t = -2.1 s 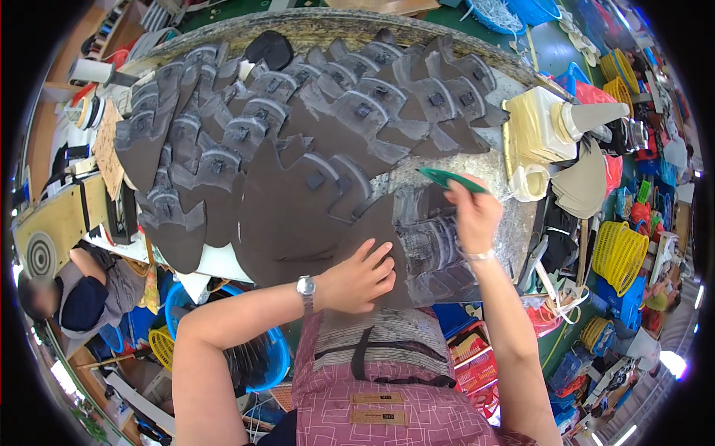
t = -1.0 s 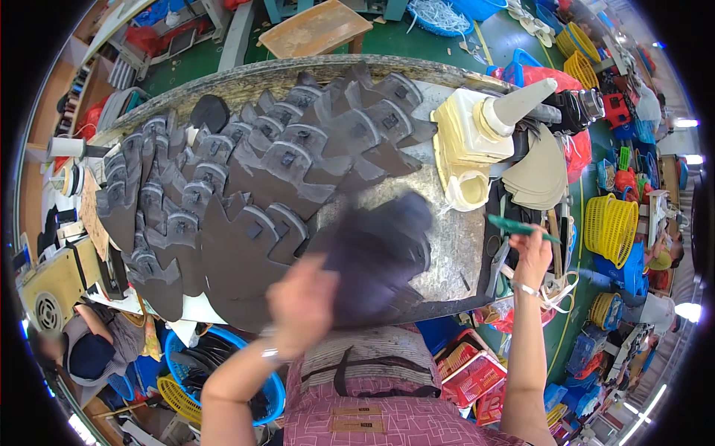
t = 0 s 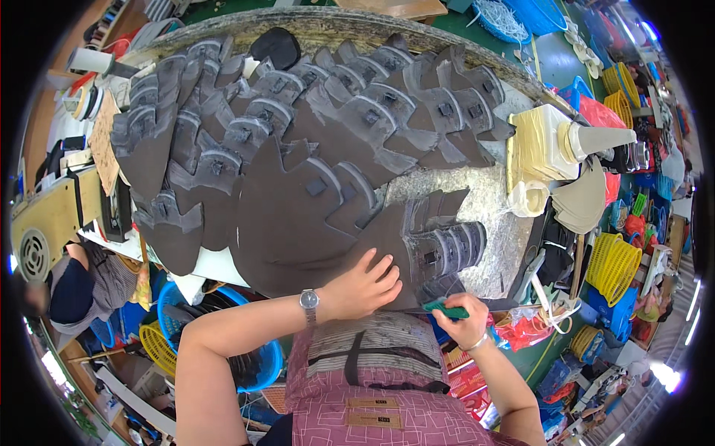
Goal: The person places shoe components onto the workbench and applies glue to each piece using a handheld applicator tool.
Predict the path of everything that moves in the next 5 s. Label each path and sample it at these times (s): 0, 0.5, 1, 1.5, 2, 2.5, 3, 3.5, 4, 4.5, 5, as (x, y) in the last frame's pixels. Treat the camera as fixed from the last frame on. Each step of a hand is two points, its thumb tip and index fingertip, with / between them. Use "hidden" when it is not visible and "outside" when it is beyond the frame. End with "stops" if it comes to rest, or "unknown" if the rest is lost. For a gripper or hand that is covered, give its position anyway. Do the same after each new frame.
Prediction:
green glue brush: (446, 311) (453, 251) (529, 302) (507, 277) (549, 217) (465, 260) (451, 257) (566, 254) (540, 280) (554, 211) (465, 260)
dark brown shoe upper: (400, 248) (400, 248) (461, 299) (465, 272) (174, 126) (153, 152) (153, 152) (153, 152) (153, 152) hidden hidden
dark brown shoe upper: hidden hidden (419, 244) (419, 244) (419, 244) (419, 244) (419, 244) (503, 291) (495, 288) (167, 136) (167, 136)
left hand: (376, 306)/(399, 285) (378, 311)/(399, 284) (411, 308)/(438, 289) (458, 260)/(458, 249) (155, 203)/(157, 160) (393, 313)/(410, 291) (392, 301)/(408, 284) (473, 283)/(487, 265) (456, 277)/(471, 260) (189, 195)/(176, 171) (395, 293)/(417, 273)
right hand: (435, 311)/(450, 306) (445, 251)/(455, 243) (534, 299)/(535, 301) (504, 276)/(510, 276) (555, 222)/(553, 215) (461, 260)/(469, 252) (452, 266)/(459, 259) (582, 258)/(575, 255) (547, 273)/(543, 275) (557, 211)/(552, 211) (456, 263)/(470, 257)

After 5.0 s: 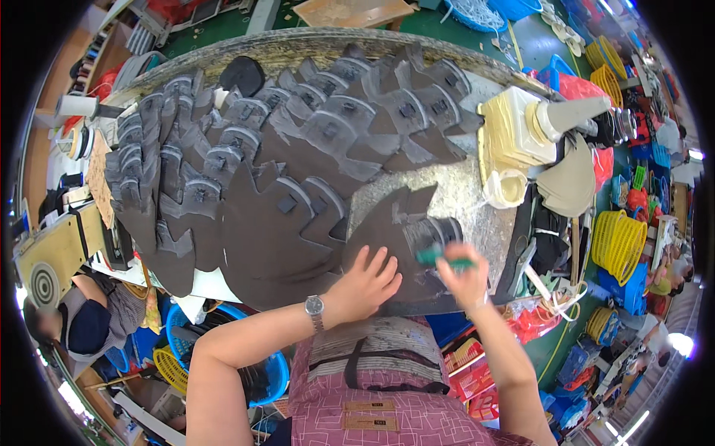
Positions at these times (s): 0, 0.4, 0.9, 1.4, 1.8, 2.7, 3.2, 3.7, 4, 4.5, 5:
green glue brush: (444, 259) (416, 209) (526, 257) (536, 273) (522, 206) (462, 289) (526, 222) (460, 239) (496, 265) (486, 260) (530, 190)
dark brown shoe upper: (393, 243) (393, 243) (460, 285) (485, 308) (98, 209) (129, 211) (129, 211) (129, 211) hidden hidden hidden
dark brown shoe upper: hidden hidden (404, 245) (404, 245) (404, 245) (404, 245) (421, 245) (403, 259) (430, 275) (195, 119) (195, 119)
left hand: (378, 298)/(398, 277) (386, 294)/(399, 275) (444, 275)/(446, 261) (441, 309)/(461, 287) (140, 263)/(119, 247) (391, 285)/(404, 270) (401, 267)/(418, 247) (391, 245)/(382, 240) (404, 280)/(409, 263) (260, 175)/(249, 133) (280, 197)/(272, 188)
right hand: (435, 263)/(449, 256) (428, 213)/(427, 203) (530, 252)/(531, 253) (553, 267)/(545, 266) (528, 211)/(526, 204) (449, 287)/(460, 286) (532, 225)/(527, 223) (454, 243)/(464, 238) (509, 256)/(504, 258) (507, 246)/(498, 250) (534, 194)/(534, 193)

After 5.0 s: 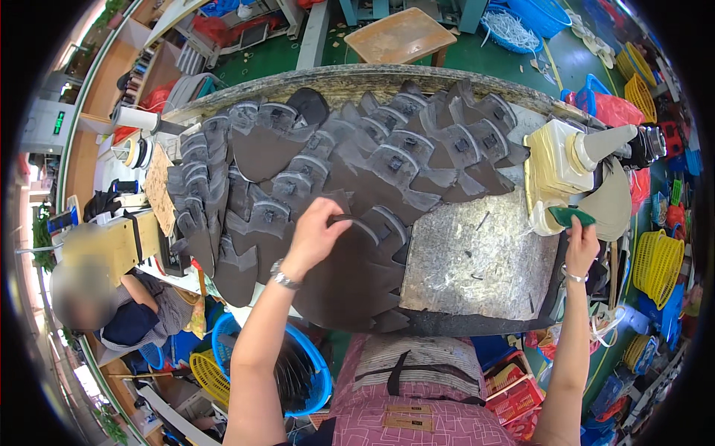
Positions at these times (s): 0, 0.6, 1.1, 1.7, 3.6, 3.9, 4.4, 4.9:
green glue brush: (571, 217) (548, 229) (548, 229) (548, 229) (548, 229) (566, 223) (509, 254) (518, 294)
dark brown shoe upper: (337, 262) (347, 269) (320, 302) (301, 296) (425, 281) (424, 276) stops
left hand: (347, 223)/(340, 215) (376, 227)/(368, 211) (339, 269)/(339, 255) (325, 260)/(314, 260) (479, 275)/(465, 260) (479, 271)/(470, 254) (456, 309)/(469, 280) (458, 306)/(470, 279)
right hand: (575, 220)/(575, 219) (405, 234)/(410, 220) (382, 252)/(385, 245) (373, 251)/(377, 244) (506, 282)/(516, 268) (565, 235)/(571, 224) (505, 257)/(511, 253) (509, 291)/(519, 291)

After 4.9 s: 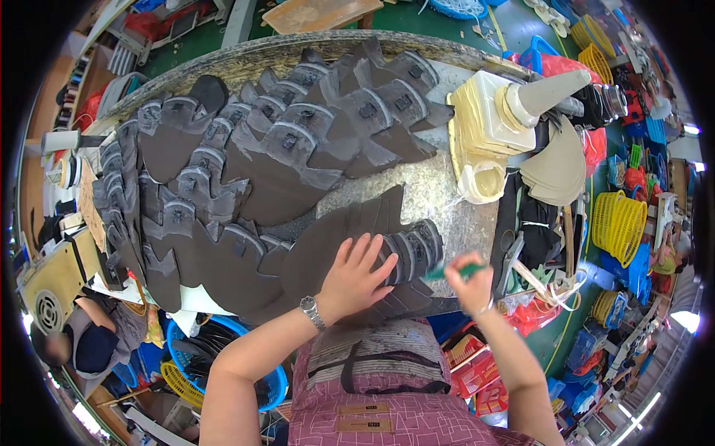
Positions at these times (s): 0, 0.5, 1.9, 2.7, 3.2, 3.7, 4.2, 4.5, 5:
green glue brush: (454, 272) (471, 274) (405, 303) (396, 214) (510, 188) (369, 258) (357, 203) (523, 225) (481, 285)
dark brown shoe upper: (338, 259) (338, 259) (338, 259) (338, 259) (338, 259) (338, 259) (338, 259) (432, 310) (430, 289)
left hand: (386, 289)/(395, 259) (386, 290)/(394, 259) (365, 308)/(371, 284) (367, 307)/(372, 282) (325, 323)/(346, 300) (329, 321)/(349, 298) (331, 320)/(348, 298) (381, 328)/(401, 309) (422, 274)/(426, 266)
right hand: (443, 269)/(455, 268) (468, 267)/(479, 267) (394, 305)/(409, 301) (391, 215)/(397, 202) (522, 191)/(518, 190) (368, 271)/(381, 259) (370, 207)/(371, 195) (541, 228)/(532, 227) (482, 279)/(487, 279)

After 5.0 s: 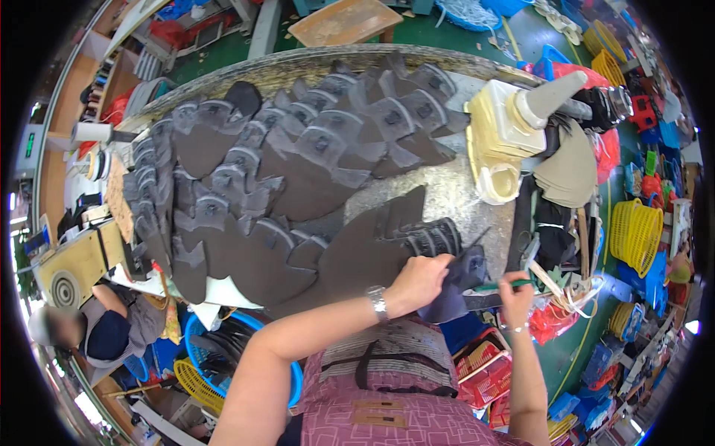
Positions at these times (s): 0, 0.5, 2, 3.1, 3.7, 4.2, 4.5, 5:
green glue brush: (500, 287) (533, 198) (536, 251) (524, 208) (436, 290) (542, 233) (514, 263) (541, 218)
dark brown shoe upper: (452, 287) (197, 148) (204, 155) hidden hidden hidden hidden hidden
dark brown shoe upper: (369, 251) (369, 251) (458, 291) (212, 186) (212, 186) (212, 186) (212, 186) hidden
dark brown shoe upper: hidden hidden (378, 252) (378, 252) (378, 252) (458, 295) (459, 279) (236, 199)
left hand: (446, 271)/(450, 264) (205, 177)/(202, 149) (441, 280)/(450, 265) (368, 309)/(386, 290) (372, 302)/(390, 285) (425, 300)/(440, 282) (449, 271)/(453, 261) (230, 264)/(228, 231)
right hand: (502, 282)/(506, 281) (541, 203)/(537, 201) (557, 253)/(550, 252) (538, 205)/(529, 207) (431, 294)/(444, 289) (556, 235)/(553, 230) (512, 261)/(517, 261) (551, 222)/(548, 217)

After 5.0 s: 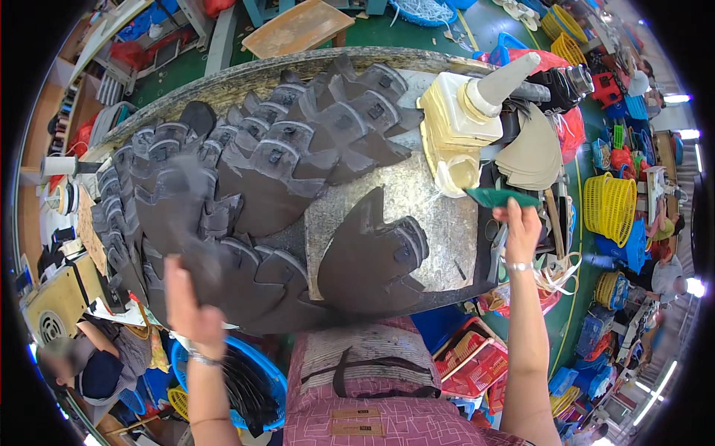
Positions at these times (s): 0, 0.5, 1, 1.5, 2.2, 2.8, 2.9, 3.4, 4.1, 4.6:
green glue brush: (500, 198) (424, 244) (428, 274) (514, 217) (505, 209) (407, 235) (409, 224) (391, 176) (446, 252) (458, 239)
dark brown shoe upper: (188, 229) (149, 240) (149, 240) (149, 240) (149, 240) hidden hidden hidden hidden hidden
dark brown shoe upper: (366, 259) (366, 259) (366, 259) (439, 299) (228, 265) (144, 255) stops
dark brown shoe upper: hidden hidden hidden (354, 245) (354, 245) (354, 245) (354, 245) (354, 245) (351, 244) (358, 302)
left hand: (190, 296)/(180, 264) (360, 316)/(372, 296) (362, 312)/(372, 292) (421, 299)/(428, 276) (217, 310)/(208, 273) (351, 292)/(366, 275) (352, 291)/(366, 275) (356, 299)/(368, 276) (353, 287)/(364, 269) (321, 302)/(328, 282)
right hand: (511, 201)/(508, 197) (422, 242)/(426, 236) (419, 279)/(430, 271) (526, 215)/(521, 213) (515, 210)/(510, 208) (397, 243)/(403, 233) (397, 238)/(409, 228) (396, 188)/(397, 182) (450, 245)/(450, 243) (472, 230)/(467, 230)

